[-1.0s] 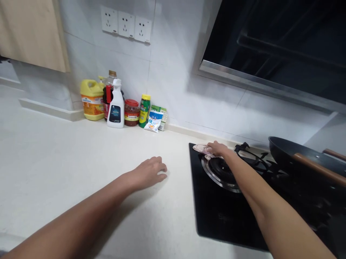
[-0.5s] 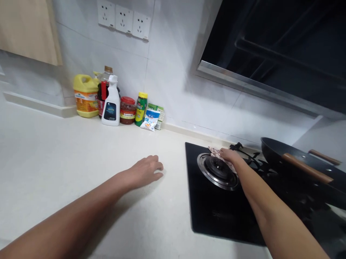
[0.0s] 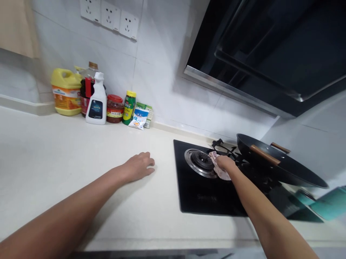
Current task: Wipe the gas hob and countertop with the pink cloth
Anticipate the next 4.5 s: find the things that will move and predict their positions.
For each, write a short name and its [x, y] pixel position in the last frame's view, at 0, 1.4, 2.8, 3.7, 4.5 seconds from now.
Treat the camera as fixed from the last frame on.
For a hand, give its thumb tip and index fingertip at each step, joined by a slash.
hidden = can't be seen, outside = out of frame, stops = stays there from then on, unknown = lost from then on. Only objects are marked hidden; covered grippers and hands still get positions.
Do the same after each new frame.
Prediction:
pink cloth: [219, 166] [210, 184] [196, 164] [181, 158] [186, 159]
right hand: [215, 161]/[217, 162] [208, 167]/[208, 167] [184, 165]/[187, 164] [178, 151]/[178, 145] [204, 207]/[202, 185]

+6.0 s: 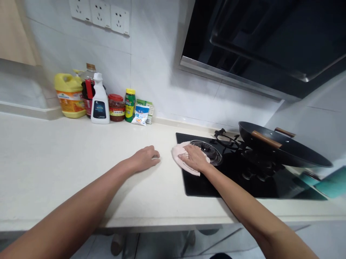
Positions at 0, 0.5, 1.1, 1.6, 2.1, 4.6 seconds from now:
pink cloth: [187, 158] [223, 188] [208, 183] [185, 155] [181, 141] hidden
right hand: [180, 156]/[183, 150] [217, 184]/[217, 174] [202, 178]/[202, 172] [181, 148]/[184, 147] [183, 135]/[183, 130] unknown

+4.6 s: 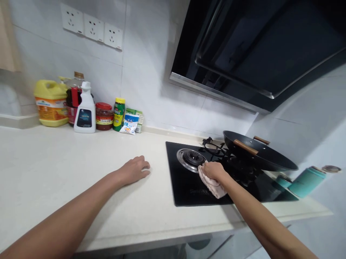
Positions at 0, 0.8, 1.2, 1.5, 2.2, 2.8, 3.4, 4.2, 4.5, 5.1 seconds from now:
pink cloth: hidden [208, 184] [211, 193] [203, 187] [192, 193] [203, 188] [211, 184] [156, 210] [155, 205] [157, 160]
left hand: [148, 171]/[149, 170] [147, 170]/[147, 171] [148, 169]/[148, 170] [148, 170]/[148, 170] [149, 175]/[148, 172] [122, 197]/[120, 192] [120, 199]/[119, 191] [142, 212]/[142, 194] [170, 210]/[162, 186] [164, 158]/[161, 152]

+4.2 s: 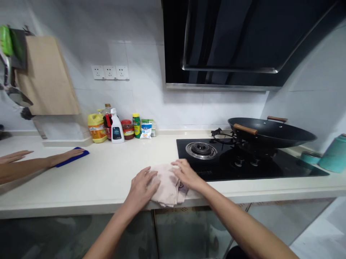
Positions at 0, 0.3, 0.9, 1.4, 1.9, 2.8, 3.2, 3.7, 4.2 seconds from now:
pink cloth: [168, 184] [169, 183] [170, 155] [171, 145] [168, 144] [163, 143] [144, 151] [132, 179] hidden
left hand: [157, 183]/[157, 174] [177, 183]/[172, 169] [174, 151]/[172, 147] [176, 141]/[172, 139] unknown
right hand: [173, 171]/[171, 166] [214, 171]/[211, 169] [217, 177]/[214, 172] [219, 179]/[215, 172] [218, 179]/[214, 172] [215, 174]/[213, 168] [214, 172]/[213, 168] [216, 173]/[214, 168] [207, 155]/[206, 159]

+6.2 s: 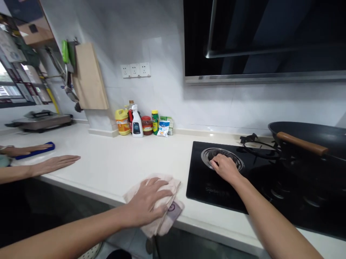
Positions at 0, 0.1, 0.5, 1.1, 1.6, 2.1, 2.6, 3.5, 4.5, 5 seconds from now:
pink cloth: [158, 204] [146, 213] [148, 178] [168, 157] [184, 152] [196, 144] [196, 159] [226, 198] [191, 159] [213, 142]
left hand: [165, 206]/[172, 196] [155, 214]/[163, 202] [156, 173]/[156, 163] [174, 152]/[173, 149] [189, 146]/[188, 148] [206, 141]/[202, 139] [205, 158]/[203, 153] [248, 216]/[247, 188] [195, 170]/[193, 151] [194, 173]/[196, 156]
right hand: [211, 160]/[213, 166] [211, 161]/[213, 167] [212, 157]/[212, 162] [224, 147]/[223, 152] [228, 144]/[228, 151] [224, 145]/[224, 151] [224, 147]/[224, 153] [222, 152]/[223, 158] [187, 159]/[186, 152] [215, 144]/[216, 142]

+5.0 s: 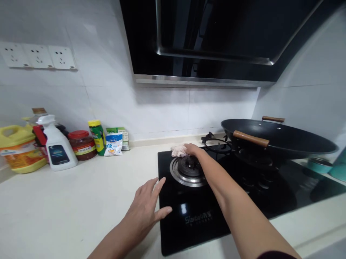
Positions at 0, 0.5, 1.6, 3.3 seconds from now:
pink cloth: [180, 150] [208, 155] [167, 231] [269, 233]
left hand: [168, 207]/[166, 180] [169, 204]/[168, 185] [152, 215]/[150, 195] [111, 256]/[114, 235]
right hand: [182, 152]/[183, 149] [205, 155]/[208, 153] [150, 256]/[158, 214] [265, 247]/[274, 207]

